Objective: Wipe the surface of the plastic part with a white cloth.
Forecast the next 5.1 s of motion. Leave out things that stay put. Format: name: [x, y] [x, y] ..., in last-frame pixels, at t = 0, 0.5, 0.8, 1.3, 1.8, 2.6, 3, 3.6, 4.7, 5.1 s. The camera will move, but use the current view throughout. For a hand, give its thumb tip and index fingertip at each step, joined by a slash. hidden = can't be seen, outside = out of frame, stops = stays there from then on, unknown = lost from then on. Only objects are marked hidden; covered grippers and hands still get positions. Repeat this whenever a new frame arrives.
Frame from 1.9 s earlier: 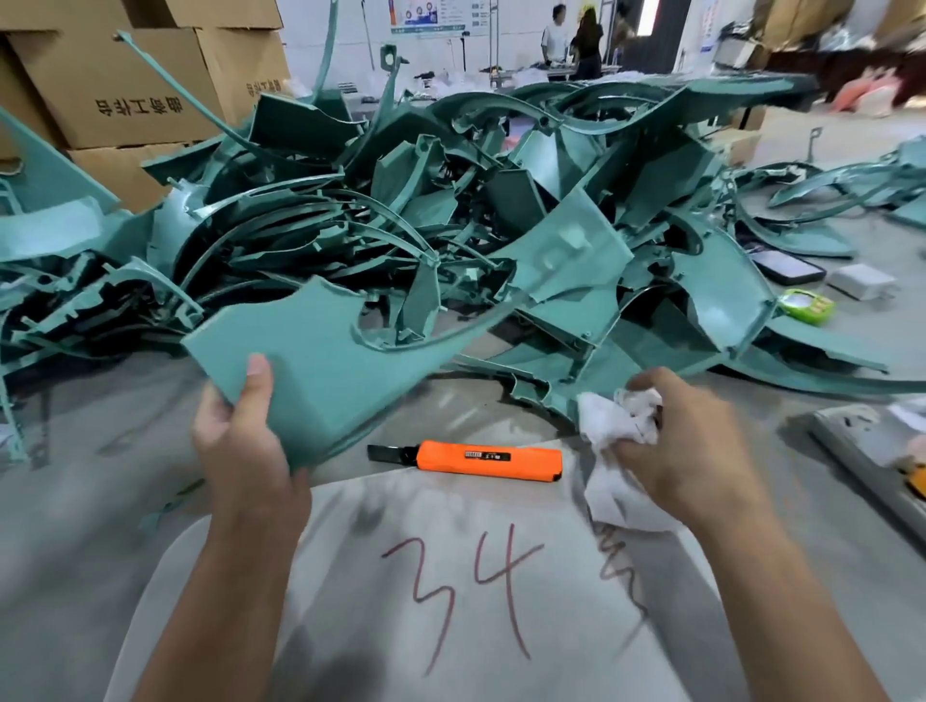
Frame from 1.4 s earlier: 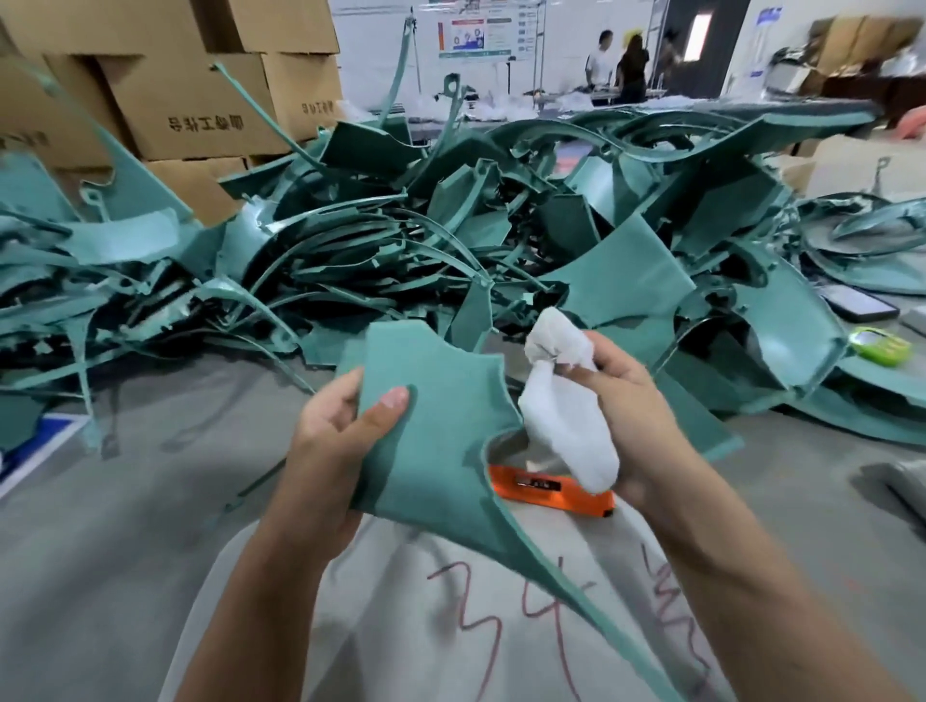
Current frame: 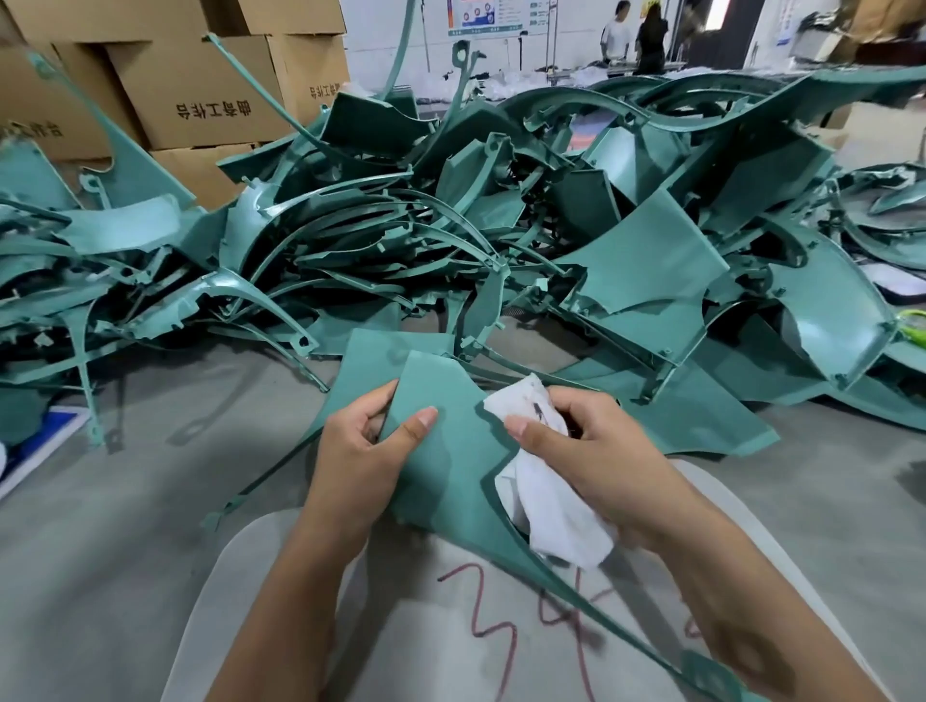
green plastic part with long curved arm: [451, 456] [483, 369] [459, 361] [490, 368] [490, 414] [424, 363] [461, 406] [400, 364] [449, 409] [495, 341]
white cloth: [547, 478] [555, 458] [598, 429] [565, 459] [604, 462] [519, 491] [562, 489] [475, 528] [541, 483] [530, 448]
left hand: [430, 412]/[433, 388] [520, 422]/[526, 425] [457, 402]/[452, 435] [478, 417]/[472, 435] [464, 455]/[456, 465] [432, 392]/[435, 387] [444, 421]/[439, 420] [377, 380]/[399, 390] [456, 407]/[402, 378] [429, 376]/[450, 376]
right hand: [506, 421]/[522, 440] [558, 380]/[571, 433] [623, 337]/[604, 395] [536, 378]/[561, 433] [569, 357]/[556, 422] [501, 389]/[488, 425] [526, 387]/[494, 442] [435, 448]/[481, 487] [520, 393]/[484, 412] [554, 359]/[550, 422]

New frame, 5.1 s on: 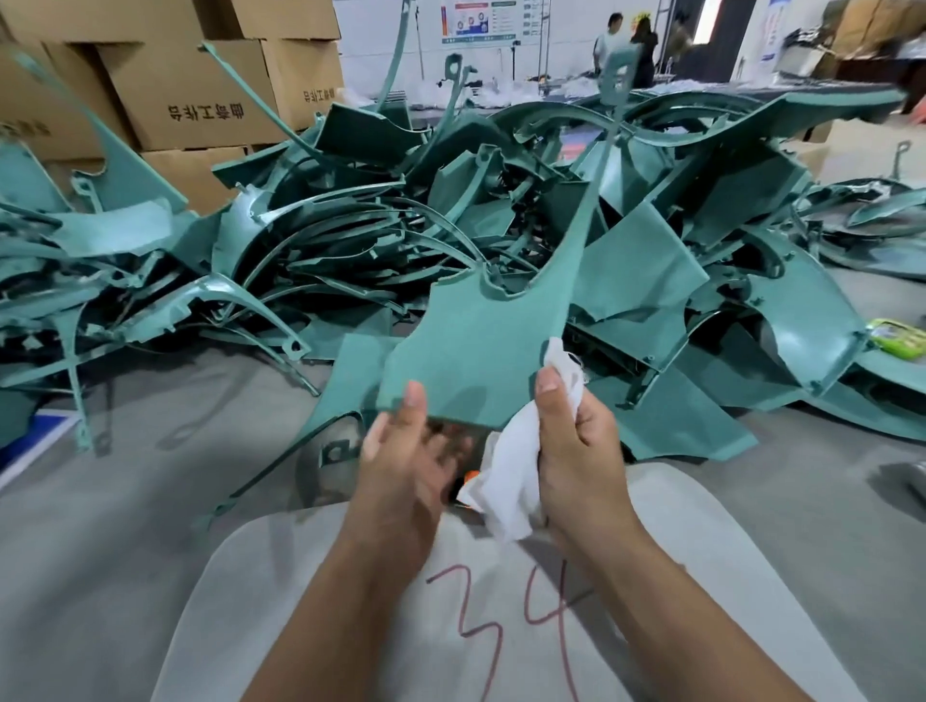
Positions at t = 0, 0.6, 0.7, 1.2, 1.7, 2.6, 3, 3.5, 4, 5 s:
green plastic part with long curved arm: [485, 347] [486, 414] [479, 427] [460, 407] [397, 386] [605, 472] [554, 456] [548, 430] [495, 421] [306, 408]
white cloth: [518, 452] [605, 406] [620, 396] [512, 460] [693, 391] [688, 378] [630, 438] [647, 460] [595, 458] [497, 502]
left hand: [420, 381]/[441, 381] [487, 441]/[476, 433] [468, 450]/[461, 444] [447, 412]/[436, 403] [397, 395]/[359, 377] [520, 464]/[588, 466] [494, 438]/[499, 448] [445, 415]/[457, 411] [455, 404]/[447, 386] [214, 401]/[233, 384]
right hand: [540, 365]/[538, 426] [626, 343]/[619, 391] [650, 335]/[643, 386] [526, 387]/[539, 442] [780, 337]/[741, 362] [719, 335]/[684, 350] [609, 347]/[565, 382] [606, 361]/[600, 376] [572, 354]/[549, 370] [478, 367]/[501, 357]

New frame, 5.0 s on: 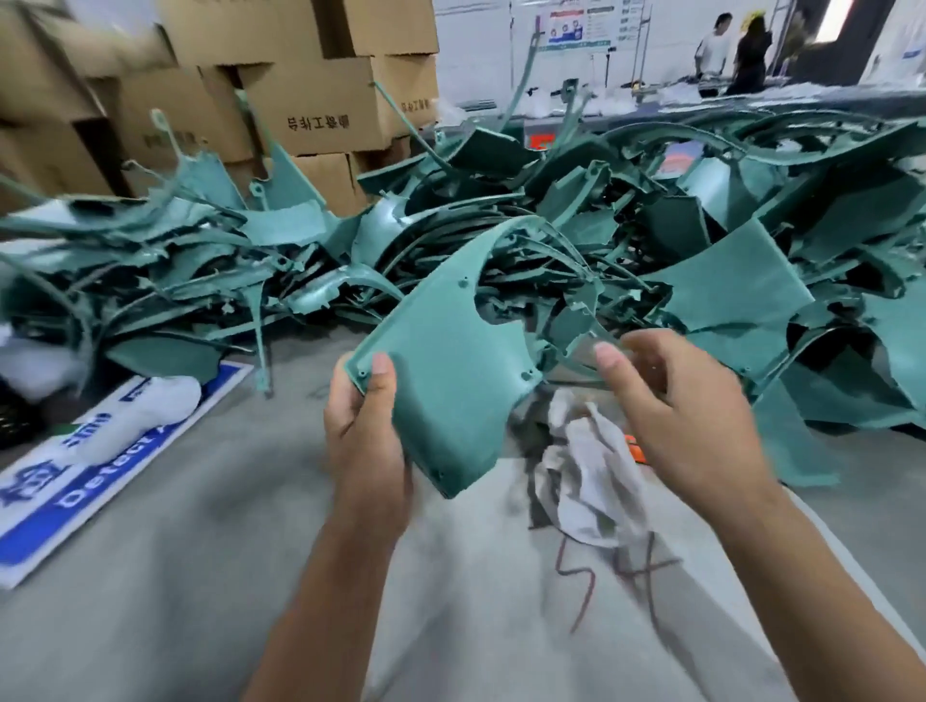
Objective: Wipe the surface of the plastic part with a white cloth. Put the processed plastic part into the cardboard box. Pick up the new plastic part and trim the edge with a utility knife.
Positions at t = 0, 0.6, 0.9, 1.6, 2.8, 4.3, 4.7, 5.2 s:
green plastic part with long curved arm: [449, 369] outside outside hidden hidden hidden hidden hidden
orange utility knife: [635, 450] hidden hidden hidden [622, 408] [602, 393] [610, 383] [611, 416]
green plastic part with long curved arm: [504, 354] [504, 354] [504, 354] [504, 354] [504, 354] [467, 372] [435, 315] [552, 308]
left hand: [385, 357]/[400, 345] outside unknown
right hand: [599, 345]/[606, 345] outside outside outside [612, 409]/[626, 404] [583, 397]/[577, 401] [596, 383]/[584, 400] [576, 399]/[569, 403]

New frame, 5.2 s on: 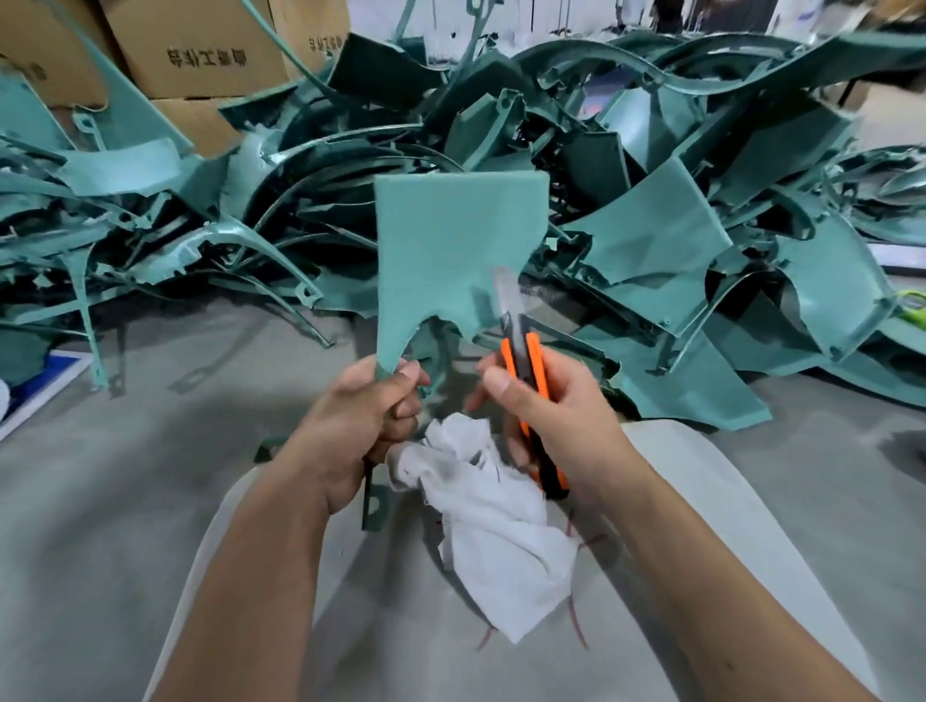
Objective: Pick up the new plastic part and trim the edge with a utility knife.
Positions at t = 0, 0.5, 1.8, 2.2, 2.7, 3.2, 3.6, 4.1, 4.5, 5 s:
orange utility knife: [528, 388] [573, 370] [587, 352] [547, 343] [551, 347] [553, 348] [561, 343] [530, 376] [536, 374] [522, 400]
green plastic part with long curved arm: [451, 261] [417, 231] [449, 337] [399, 348] [345, 382] [204, 329] [347, 361] [428, 371] [425, 379] [421, 380]
left hand: [411, 365]/[420, 381] [383, 332]/[391, 374] [435, 354]/[418, 320] [373, 370]/[373, 318] [313, 395]/[361, 345] [263, 348]/[289, 350] [330, 356]/[368, 347] [406, 349]/[422, 346] [402, 360]/[422, 355] [396, 358]/[416, 354]
right hand: [488, 371]/[483, 375] [530, 347]/[523, 349] [585, 305]/[580, 329] [543, 343]/[539, 346] [547, 349]/[546, 378] [548, 348]/[546, 381] [560, 344]/[555, 383] [518, 368]/[534, 408] [525, 362]/[545, 406] [508, 389]/[521, 415]

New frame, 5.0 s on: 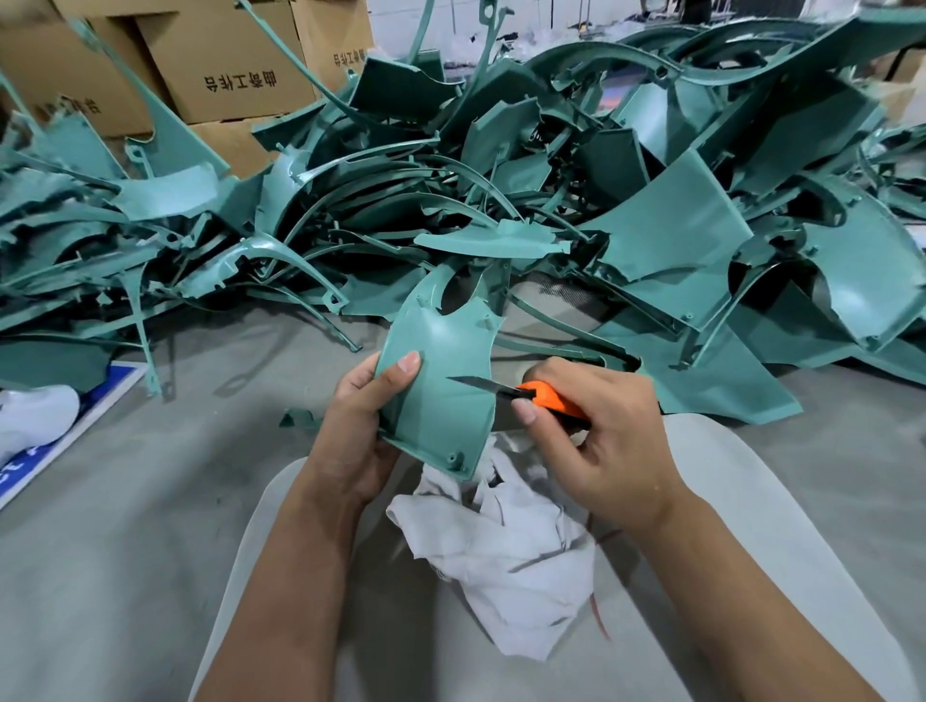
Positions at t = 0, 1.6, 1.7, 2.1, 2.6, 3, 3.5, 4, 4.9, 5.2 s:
orange utility knife: [538, 397] [586, 353] [582, 353] [570, 344] [549, 351] [531, 370] [540, 353] [572, 334] [569, 334] [532, 357]
green plastic part with long curved arm: [441, 379] hidden [361, 339] [412, 324] [411, 326] [384, 318] [402, 319] [424, 311] [442, 323] [431, 317]
right hand: [523, 386]/[538, 411] [566, 336]/[585, 385] [564, 337]/[580, 385] [564, 340]/[569, 369] [538, 355]/[539, 366] [522, 375]/[517, 373] [531, 353]/[526, 363] [568, 337]/[572, 365] [561, 336]/[565, 362] [523, 359]/[523, 364]

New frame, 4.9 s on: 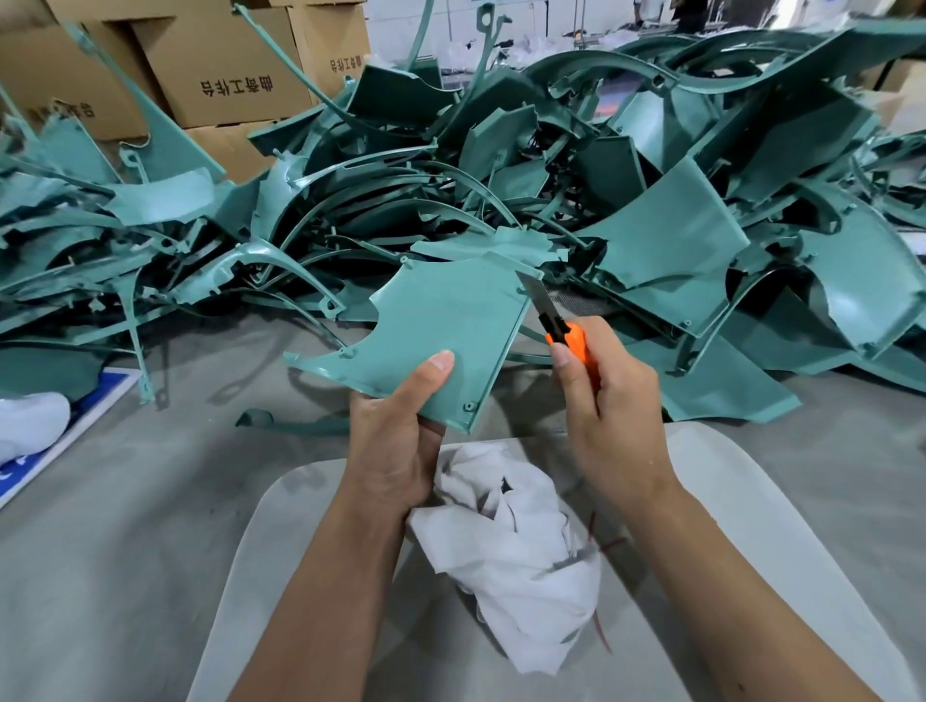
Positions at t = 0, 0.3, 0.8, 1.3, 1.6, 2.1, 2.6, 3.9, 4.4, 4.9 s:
orange utility knife: [569, 342] [532, 365] [500, 408] [505, 402] [561, 353] [506, 400] [579, 336] [636, 382] [659, 374] [604, 406]
green plastic part with long curved arm: [441, 330] [429, 324] [415, 321] [417, 319] [418, 323] [418, 320] [437, 327] [532, 336] [481, 255] [518, 304]
left hand: [447, 359]/[427, 326] [433, 352]/[419, 324] [417, 343]/[410, 327] [412, 343]/[413, 333] [418, 340]/[405, 317] [415, 345]/[417, 327] [433, 354]/[430, 321] [386, 324]/[503, 388] [502, 410]/[489, 360] [490, 359]/[546, 400]
right hand: [561, 343]/[565, 370] [523, 366]/[523, 372] [496, 404]/[493, 404] [497, 397]/[494, 402] [547, 355]/[555, 381] [498, 399]/[497, 402] [572, 332]/[578, 358] [589, 333]/[593, 365] [620, 308]/[640, 372] [562, 350]/[577, 389]

